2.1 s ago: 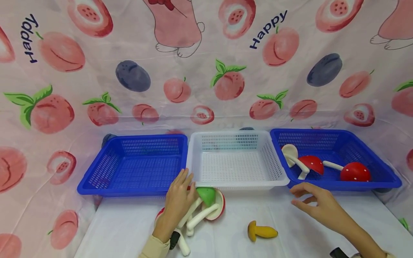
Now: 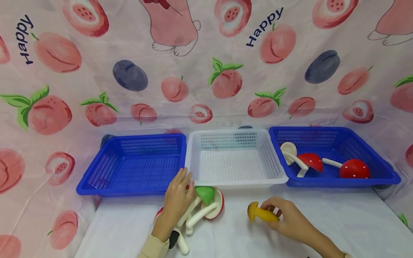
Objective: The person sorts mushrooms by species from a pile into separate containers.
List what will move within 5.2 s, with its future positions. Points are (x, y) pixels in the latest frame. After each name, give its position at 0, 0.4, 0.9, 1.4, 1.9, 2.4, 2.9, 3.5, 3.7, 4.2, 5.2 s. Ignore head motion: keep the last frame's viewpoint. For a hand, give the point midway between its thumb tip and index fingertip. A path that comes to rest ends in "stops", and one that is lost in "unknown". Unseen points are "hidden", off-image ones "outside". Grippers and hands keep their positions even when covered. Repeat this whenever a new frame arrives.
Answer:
yellow mushroom: (261, 213) (264, 201) (262, 179) (256, 170) (253, 166) (250, 167) (245, 171) (245, 175) stops
right hand: (264, 215) (266, 204) (266, 184) (260, 173) (256, 169) (253, 170) (250, 173) (248, 169) (248, 167) (247, 174) (215, 201)

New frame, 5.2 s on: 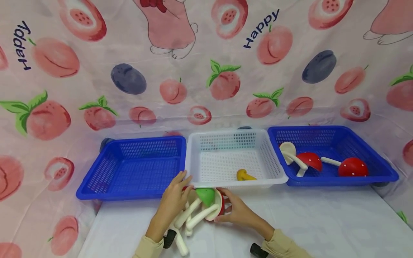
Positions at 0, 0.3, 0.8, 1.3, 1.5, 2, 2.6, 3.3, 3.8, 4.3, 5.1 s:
red mushroom with white stem: (210, 209) (210, 211) (226, 215) (245, 206) (251, 203) (270, 189) (288, 174) (305, 162) (313, 160) (317, 166) (316, 167)
right hand: (216, 203) (215, 203) (228, 206) (246, 199) (254, 195) (273, 183) (293, 169) (310, 157) (318, 155) (322, 162) (296, 168)

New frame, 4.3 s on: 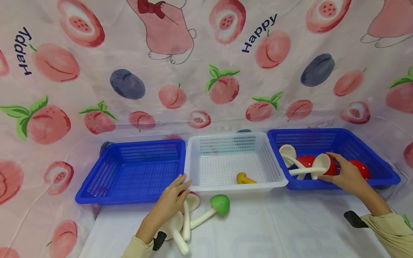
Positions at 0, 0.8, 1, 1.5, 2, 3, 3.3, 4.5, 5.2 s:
large red mushroom with white stem: (174, 230) (174, 230) (174, 230) (174, 230) (174, 230) (186, 236) (190, 239) (237, 208) (265, 169)
right hand: (322, 165) (296, 171) (271, 183) (222, 220) (188, 243) (205, 236) (209, 237) (255, 204) (287, 176)

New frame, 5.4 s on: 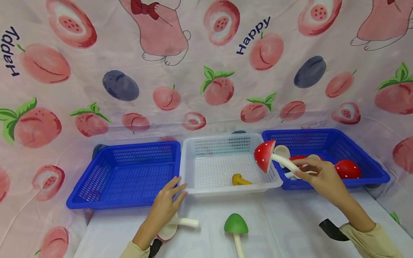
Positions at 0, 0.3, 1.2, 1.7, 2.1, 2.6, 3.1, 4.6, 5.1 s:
large red mushroom with white stem: (272, 158) (287, 146) (290, 155) stops
red mushroom with white stem: (174, 224) (174, 224) (174, 224) (174, 224) (174, 224) (174, 224) (174, 224) (171, 228) (178, 231)
right hand: (293, 167) (303, 157) (294, 166) (283, 164) (270, 170) (246, 183) (226, 196) (190, 225) (200, 219)

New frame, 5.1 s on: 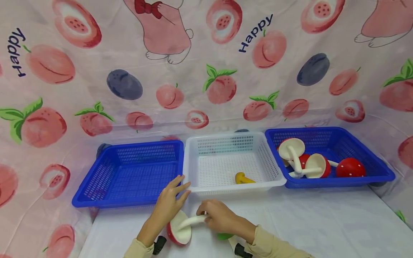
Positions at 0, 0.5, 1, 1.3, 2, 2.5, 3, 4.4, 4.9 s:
red mushroom with white stem: (184, 226) (195, 222) (204, 214) (213, 205) (241, 182) (261, 165) (284, 147) (327, 144) (328, 156)
right hand: (204, 217) (215, 213) (225, 207) (234, 201) (263, 184) (283, 171) (306, 157) (338, 157) (334, 168)

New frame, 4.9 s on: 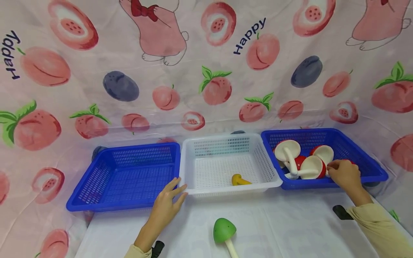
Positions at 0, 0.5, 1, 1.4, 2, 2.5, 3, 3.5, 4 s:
red mushroom with white stem: (323, 156) (323, 156) (307, 149) stops
green mushroom with white stem: (226, 237) (226, 237) (226, 237) (226, 237) (226, 236) (221, 233) (197, 212) (162, 184) hidden
left hand: (189, 189) (188, 190) (189, 194) (202, 206) (228, 230) (223, 228) (195, 204) (158, 179) unknown
right hand: (329, 168) (327, 171) (290, 167) (266, 172) unknown

